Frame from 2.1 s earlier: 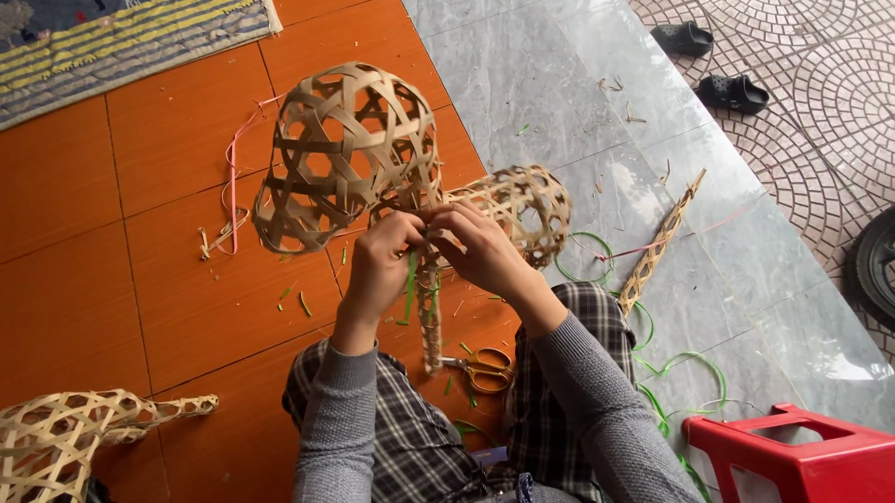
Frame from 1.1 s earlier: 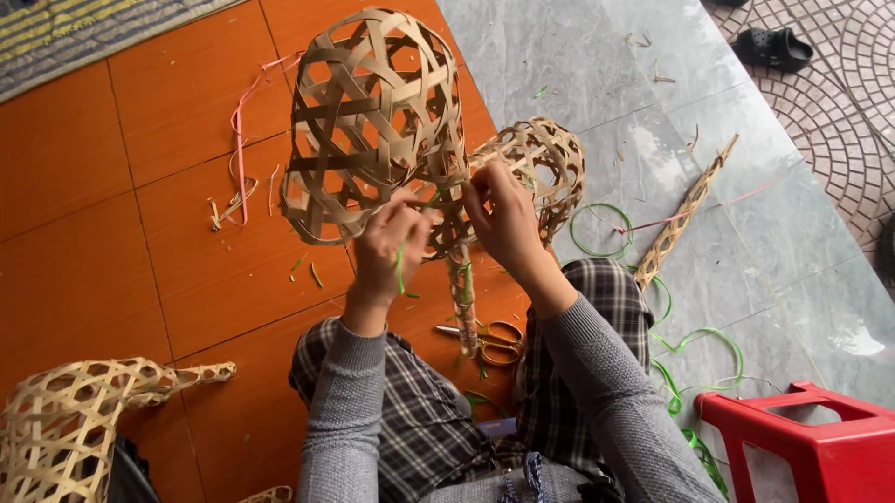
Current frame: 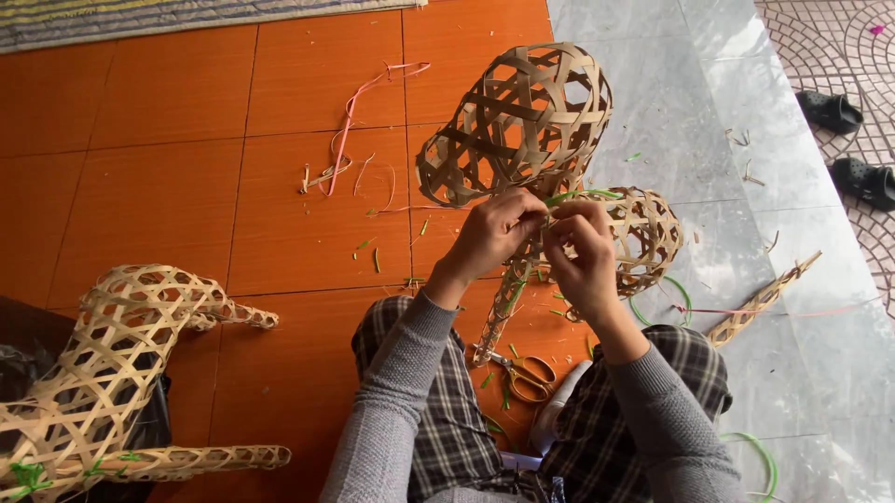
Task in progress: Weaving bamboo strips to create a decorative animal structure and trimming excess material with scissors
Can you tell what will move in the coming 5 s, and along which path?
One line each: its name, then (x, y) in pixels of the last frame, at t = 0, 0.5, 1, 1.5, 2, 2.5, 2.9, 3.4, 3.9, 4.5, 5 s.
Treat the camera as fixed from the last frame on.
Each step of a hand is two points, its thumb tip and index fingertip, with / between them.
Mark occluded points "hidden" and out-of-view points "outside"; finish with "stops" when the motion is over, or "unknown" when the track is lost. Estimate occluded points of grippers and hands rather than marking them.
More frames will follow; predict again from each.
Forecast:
woven bamboo animal frame: (562, 189) (558, 191) (558, 193) (559, 194) (556, 201) (534, 200) (536, 190) (526, 191) (519, 191) (522, 186) (533, 187)
orange-handled scissors: (517, 372) (517, 372) (517, 372) (517, 372) (517, 372) (521, 369) (525, 369) (507, 361) (513, 310) (522, 289) (540, 359)
green plastic tie strip: (573, 197) (562, 214) (569, 208) (539, 221) (538, 218) (506, 193) (495, 184) (488, 179) (490, 182) (495, 192) (475, 234)
left hand: (548, 218)/(550, 210) (550, 219)/(554, 217) (536, 222)/(545, 194) (525, 221)/(534, 220) (534, 226)/(532, 229) (503, 204)/(500, 210) (490, 194)/(490, 201) (481, 184)/(482, 194) (485, 189)/(486, 201) (487, 188)/(492, 200) (499, 206)/(501, 209)
right hand: (549, 228)/(550, 236) (552, 225)/(547, 222) (548, 226)/(545, 224) (534, 222)/(530, 218) (518, 259)/(521, 268) (505, 377)/(508, 370) (517, 383)/(520, 368) (510, 382)/(515, 357) (497, 323)/(495, 307) (506, 287)/(499, 281) (523, 334)/(528, 338)

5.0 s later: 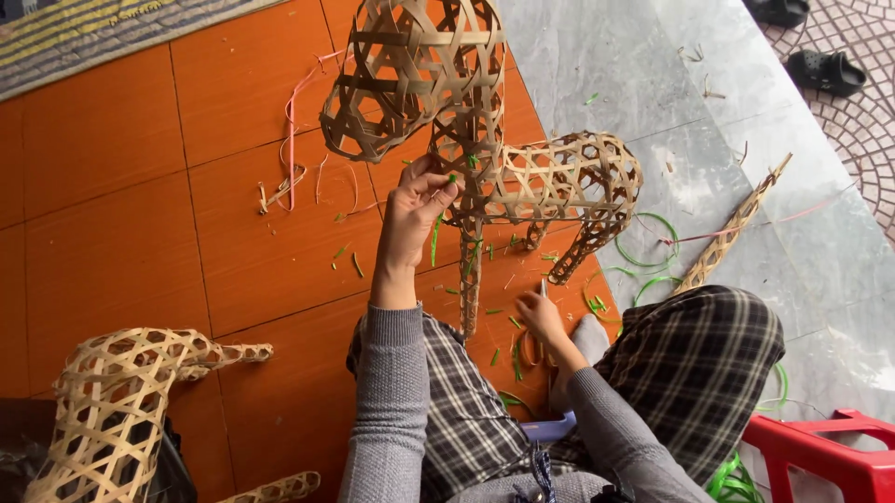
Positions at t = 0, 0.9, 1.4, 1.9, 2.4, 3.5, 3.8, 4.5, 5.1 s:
woven bamboo animal frame: (485, 161) (490, 161) (487, 169) (489, 171) (492, 176) (481, 181) (488, 183) (497, 181) (493, 199)
green plastic tie strip: (438, 224) (488, 160) (487, 156) (497, 174) (498, 154) (481, 150) (490, 157) (470, 158) (454, 158)
left hand: (455, 189)/(458, 191) (463, 177)/(443, 164) (465, 166)/(469, 152) (474, 161)/(497, 190) (471, 160)/(489, 170) (474, 159)/(494, 188) (480, 158)/(487, 229) (469, 158)/(477, 174) (459, 173)/(459, 177)
right hand: (516, 303)/(522, 306) (507, 165)/(503, 169) (501, 163)/(497, 164) (502, 178)/(493, 186) (530, 160)/(521, 156) (490, 161)/(481, 149) (507, 157)/(512, 125) (482, 147)/(477, 140) (473, 159)/(475, 156)

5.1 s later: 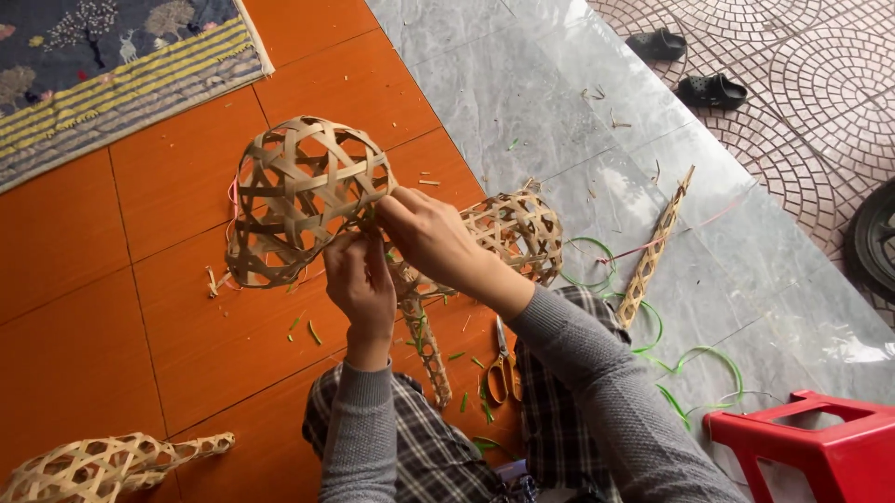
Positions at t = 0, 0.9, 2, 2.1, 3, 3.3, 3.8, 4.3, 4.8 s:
woven bamboo animal frame: (406, 251) (400, 256) (416, 260) (419, 258) (416, 258) (416, 261) (410, 270) (417, 265) (419, 262)
green plastic tie strip: (364, 221) (372, 241) (384, 230) (387, 228) (406, 237) hidden hidden hidden hidden
left hand: (371, 233)/(372, 236) (378, 231)/(375, 229) (383, 228)/(380, 231) (388, 227)/(386, 228) (406, 236)/(408, 239) (400, 237)/(406, 242) (398, 243)/(396, 248) (403, 234)/(408, 235) (408, 233)/(406, 233)
right hand: (380, 219)/(382, 216) (386, 226)/(367, 223) (399, 231)/(378, 229) (399, 229)/(390, 225) (410, 216)/(413, 218) (408, 222)/(407, 224) (401, 233)/(401, 237) (422, 215)/(402, 221) (420, 226)/(401, 228)

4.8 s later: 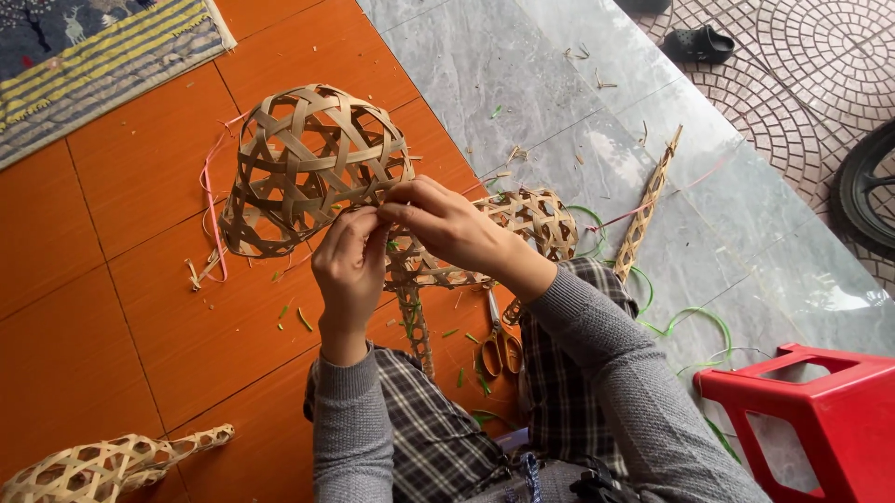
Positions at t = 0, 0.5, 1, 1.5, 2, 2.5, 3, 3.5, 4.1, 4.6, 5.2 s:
woven bamboo animal frame: (400, 247) (400, 250) (402, 254) (404, 256) (413, 215) (406, 185) (387, 217) (422, 224) (433, 227) stops
narrow woven bamboo tube: (646, 205) (646, 205) (646, 205) (646, 205) (646, 205) (646, 205) (646, 205) (646, 205) (637, 209) (516, 119) (341, 214)
pink plastic string: (657, 200) (657, 200) (657, 200) (657, 200) (657, 200) (657, 200) (657, 200) (657, 200) (657, 200) (590, 173) (631, 186)
green plastic tie strip: hidden hidden hidden (374, 221) (395, 175) (334, 81) (295, 184) (351, 190) stops
left hand: (387, 217)/(385, 217) (382, 221)/(380, 231) (376, 218)/(382, 231) (378, 224)/(379, 222) (384, 245)/(375, 244) (430, 276)/(411, 273) (403, 246)/(395, 251) (436, 251)/(412, 250) (420, 243)/(414, 231) (378, 206)/(378, 193) (324, 223)/(303, 185)
right hand: (398, 209)/(378, 212) (388, 215)/(381, 214) (385, 216)/(358, 206) (390, 211)/(379, 206) (413, 173)/(413, 146) (587, 309)/(557, 335) (801, 389)/(760, 392) (641, 228)/(627, 227) (605, 294)/(623, 282) (612, 235)/(620, 212) (555, 239)/(543, 203)

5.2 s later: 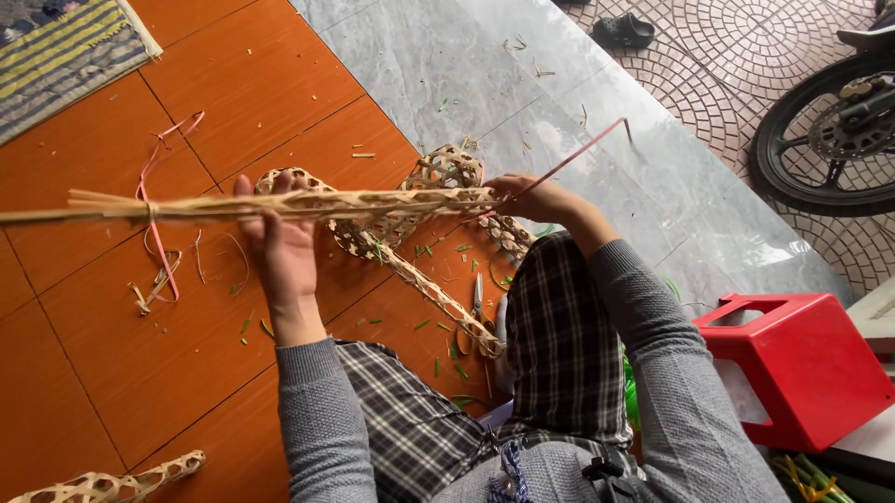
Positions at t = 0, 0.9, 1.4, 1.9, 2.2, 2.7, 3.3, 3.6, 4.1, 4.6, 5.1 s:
woven bamboo animal frame: (392, 224) (392, 224) (392, 224) (383, 225) (384, 215) (373, 185) stops
narrow woven bamboo tube: (287, 207) (240, 276) (265, 273) (282, 263) (279, 262) (223, 289) (225, 290) (248, 269) (314, 256) (367, 249) (327, 283)
pink plastic string: (566, 161) (619, 182) (736, 178) (636, 205) stops
green plastic tie strip: (299, 191) (299, 191) (299, 191) (301, 197) hidden hidden hidden (285, 204) stops
green plastic tie strip: hidden hidden hidden hidden hidden (451, 248) (462, 249) (448, 260) (321, 227) (333, 208) (350, 239)
left hand: (267, 212)/(242, 178) (210, 239)/(150, 230) (234, 232)/(213, 213) (255, 228)/(257, 220) (255, 231)/(263, 223) (190, 281)/(176, 257) (198, 275)/(202, 258) (237, 260)/(235, 244) (286, 243)/(301, 230) (349, 249)/(351, 230) (347, 233)/(352, 223)
right hand: (502, 214)/(486, 182) (678, 223)/(689, 199) (662, 214)/(660, 213) (415, 291)/(421, 274) (436, 286)/(420, 256) (417, 293)/(415, 294) (479, 265)/(484, 252) (476, 279)/(472, 272) (349, 255)/(350, 245) (374, 211)/(379, 216) (370, 245)/(364, 247)

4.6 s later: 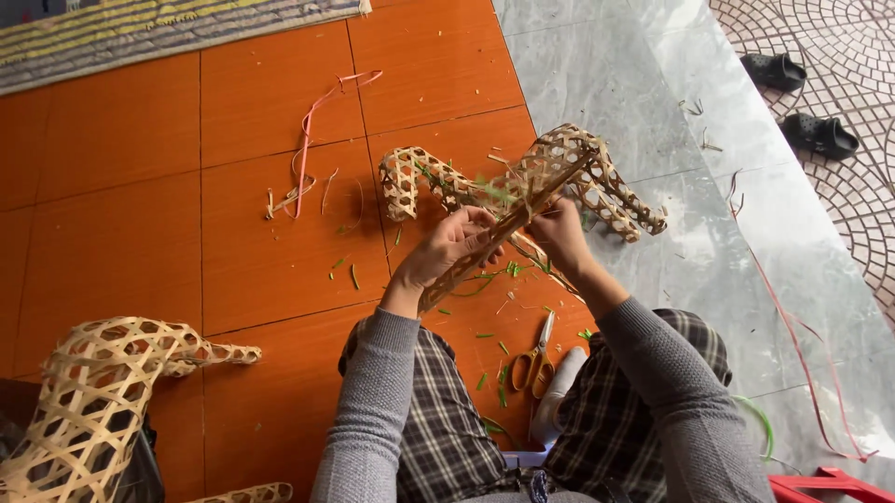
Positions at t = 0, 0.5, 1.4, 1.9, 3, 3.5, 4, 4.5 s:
narrow woven bamboo tube: (489, 240) (440, 254) (457, 275) (424, 253) (386, 297) (378, 300) stops
green plastic tie strip: (492, 191) (497, 225) (517, 263) (492, 239) (493, 236) (493, 242) (493, 247) (494, 236)
left hand: (491, 234)/(496, 218) (485, 218)/(491, 212) (510, 277)/(514, 287) (490, 233)/(488, 250) (509, 248)/(507, 247) (505, 249)/(504, 248) (500, 246)/(498, 243) (500, 228)/(498, 226)
right hand: (516, 210)/(520, 216) (503, 238)/(496, 238) (535, 244)/(525, 245) (506, 267)/(498, 266) (513, 247)/(492, 229) (505, 249)/(495, 237) (497, 253)/(496, 252) (506, 237)/(501, 229)

